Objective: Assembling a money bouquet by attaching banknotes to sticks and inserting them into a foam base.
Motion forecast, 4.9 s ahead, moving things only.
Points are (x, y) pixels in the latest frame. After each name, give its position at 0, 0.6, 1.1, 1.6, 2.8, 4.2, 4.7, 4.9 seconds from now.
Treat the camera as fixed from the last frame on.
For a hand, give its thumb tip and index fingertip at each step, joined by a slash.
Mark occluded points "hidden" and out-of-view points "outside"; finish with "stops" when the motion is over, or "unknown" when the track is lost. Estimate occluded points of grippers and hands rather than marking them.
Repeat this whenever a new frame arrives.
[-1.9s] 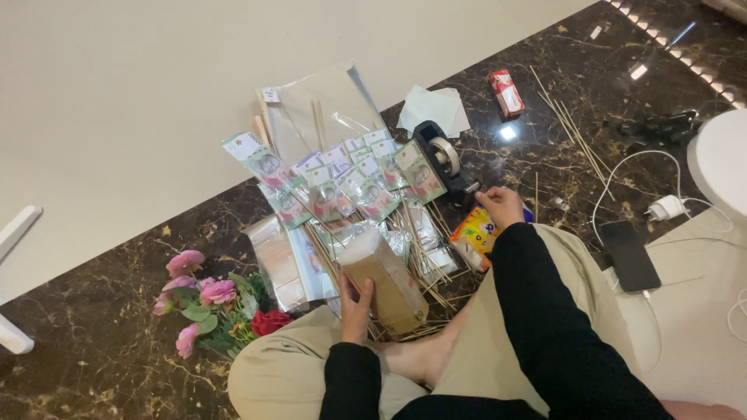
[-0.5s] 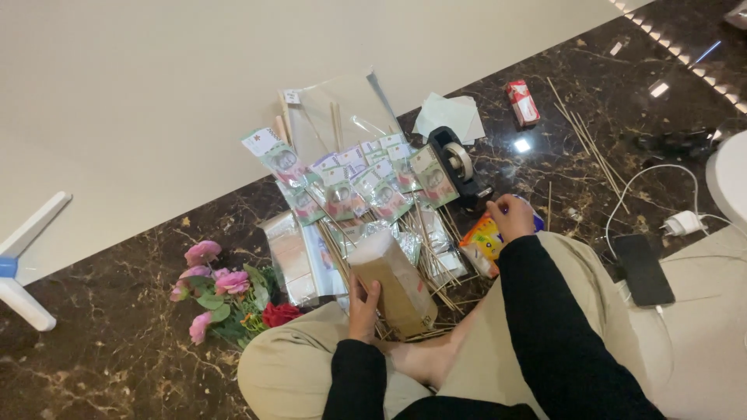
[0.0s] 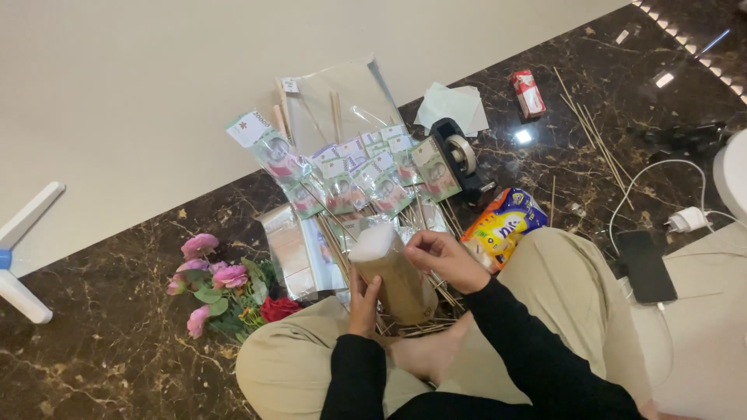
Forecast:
left hand: (378, 278)/(353, 258) (382, 277)/(354, 258) (386, 282)/(357, 259) (387, 287)/(356, 260) (361, 277)/(352, 263) (413, 297)/(380, 253) stops
right hand: (407, 251)/(408, 255) (398, 253)/(401, 257) (395, 251)/(401, 260) (397, 257)/(411, 268) (405, 283)/(422, 280) (396, 256)/(394, 246) stops

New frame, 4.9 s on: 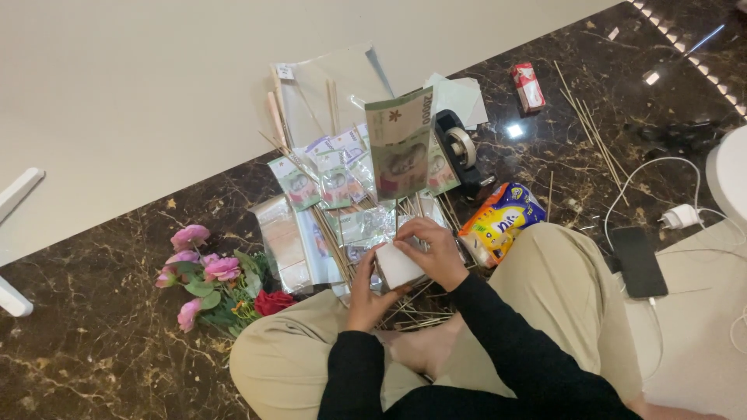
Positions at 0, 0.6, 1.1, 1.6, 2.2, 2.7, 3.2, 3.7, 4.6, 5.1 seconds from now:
foam block wrapped in brown paper with a banknote on a stick: (397, 267) (394, 268) (392, 268) (392, 258) (388, 297) (399, 276) (395, 277) (395, 277) (395, 274) (392, 262)
piece of clear tape: hidden hidden hidden hidden hidden hidden hidden (486, 183) (495, 192) (391, 244)
left hand: (414, 290)/(381, 245) (413, 291)/(377, 242) (412, 289)/(381, 246) (393, 279)/(364, 248) (348, 273)/(370, 260) (384, 275)/(370, 252) (380, 274)/(368, 254) (380, 274)/(370, 255) (381, 273)/(367, 252) (393, 273)/(361, 250)
right hand: (396, 243)/(398, 243) (393, 244)/(393, 242) (394, 244)/(390, 241) (399, 271)/(405, 235) (394, 270)/(394, 236) (412, 240)/(416, 215) (482, 169)/(488, 171) (491, 184)/(492, 185) (497, 196)/(499, 194) (398, 250)/(392, 242)

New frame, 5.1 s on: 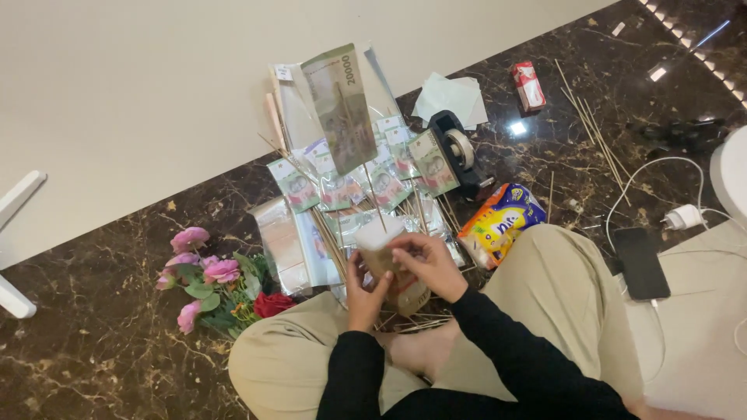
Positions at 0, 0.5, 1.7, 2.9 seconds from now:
right hand: (396, 252)/(390, 244) (393, 254)/(395, 232) (390, 252)/(386, 247) (399, 269)/(377, 244)

